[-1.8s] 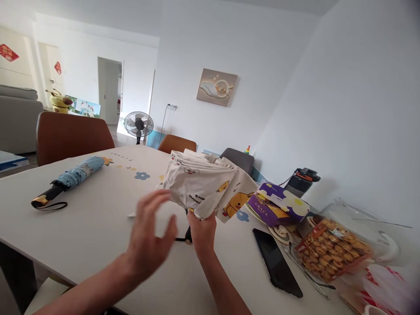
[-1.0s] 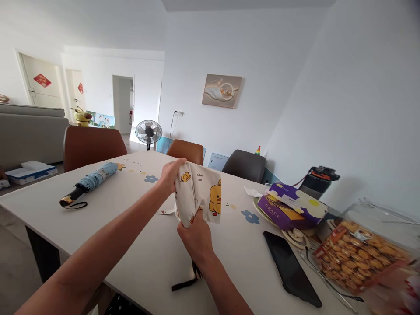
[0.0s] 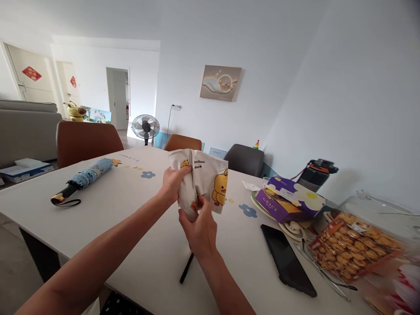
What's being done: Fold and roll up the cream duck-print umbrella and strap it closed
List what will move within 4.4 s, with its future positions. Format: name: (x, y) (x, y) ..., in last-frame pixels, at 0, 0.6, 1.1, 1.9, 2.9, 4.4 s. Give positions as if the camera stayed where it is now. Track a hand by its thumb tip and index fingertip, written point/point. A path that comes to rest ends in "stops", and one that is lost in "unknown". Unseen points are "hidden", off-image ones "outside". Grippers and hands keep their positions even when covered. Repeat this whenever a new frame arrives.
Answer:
cream duck-print folding umbrella: (196, 191) (191, 197) (187, 199) (194, 198) (184, 209) (192, 198)
left hand: (194, 168)/(191, 169) (193, 170)/(192, 168) (186, 171)/(185, 169) (196, 173)/(194, 178) (186, 171)/(188, 172) (206, 182)/(202, 163)
right hand: (186, 211)/(196, 198) (224, 194)/(220, 206) (239, 195)/(238, 196) (191, 220)/(193, 212) (191, 213)/(192, 224) (181, 214)/(190, 201)

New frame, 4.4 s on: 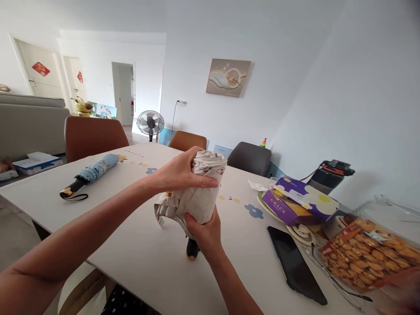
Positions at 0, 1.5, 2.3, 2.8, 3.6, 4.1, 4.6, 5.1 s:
cream duck-print folding umbrella: (198, 198) (190, 204) (190, 231) (203, 222) (207, 222) (203, 216) (201, 209) (224, 194)
left hand: (215, 183)/(210, 162) (213, 174)/(209, 174) (200, 163)/(201, 176) (210, 168)/(210, 183) (214, 191)/(222, 180) (186, 162)/(188, 167) (198, 172)/(191, 176) (222, 170)/(209, 177)
right hand: (187, 213)/(196, 200) (183, 217)/(191, 197) (193, 217)/(183, 213) unknown

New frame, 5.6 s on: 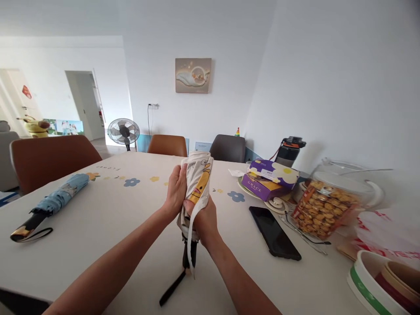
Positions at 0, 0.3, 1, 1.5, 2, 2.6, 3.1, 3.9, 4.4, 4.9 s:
cream duck-print folding umbrella: (196, 194) (191, 212) (189, 204) (186, 217) (187, 209) (191, 217) (186, 204) (193, 209) (190, 213) (191, 215)
left hand: (188, 164)/(188, 175) (185, 162)/(199, 169) (200, 169)/(198, 169) (183, 163)/(196, 164) (197, 170)/(195, 174) (191, 165)/(199, 167) (197, 168)/(194, 173) (181, 200)/(174, 213) (176, 202)/(169, 207) (180, 206)/(178, 209)
right hand: (186, 202)/(193, 193) (192, 199)/(181, 201) (176, 207)/(176, 194) (188, 211)/(170, 211) (173, 218)/(177, 209) (191, 210)/(178, 209) (176, 214)/(178, 203) (186, 209)/(187, 201) (184, 206)/(184, 208) (194, 192)/(181, 207)

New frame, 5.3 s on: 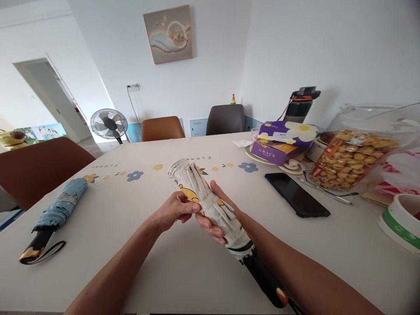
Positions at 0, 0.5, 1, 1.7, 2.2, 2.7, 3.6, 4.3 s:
cream duck-print folding umbrella: (211, 208) (199, 201) (201, 198) (206, 193) (206, 196) (204, 200) (191, 203) (184, 199)
left hand: (201, 207)/(193, 214) (196, 190)/(191, 201) (193, 185)/(189, 193) (192, 190)/(189, 197) (195, 192)/(195, 193) (195, 197)/(199, 196) (193, 189)/(200, 196) (186, 185)/(189, 193)
right hand: (211, 180)/(199, 210) (201, 179)/(190, 203) (198, 182)/(199, 201) (208, 175)/(196, 194) (209, 177)/(193, 202) (207, 180)/(184, 207) (186, 201)/(183, 199) (176, 216)/(176, 221)

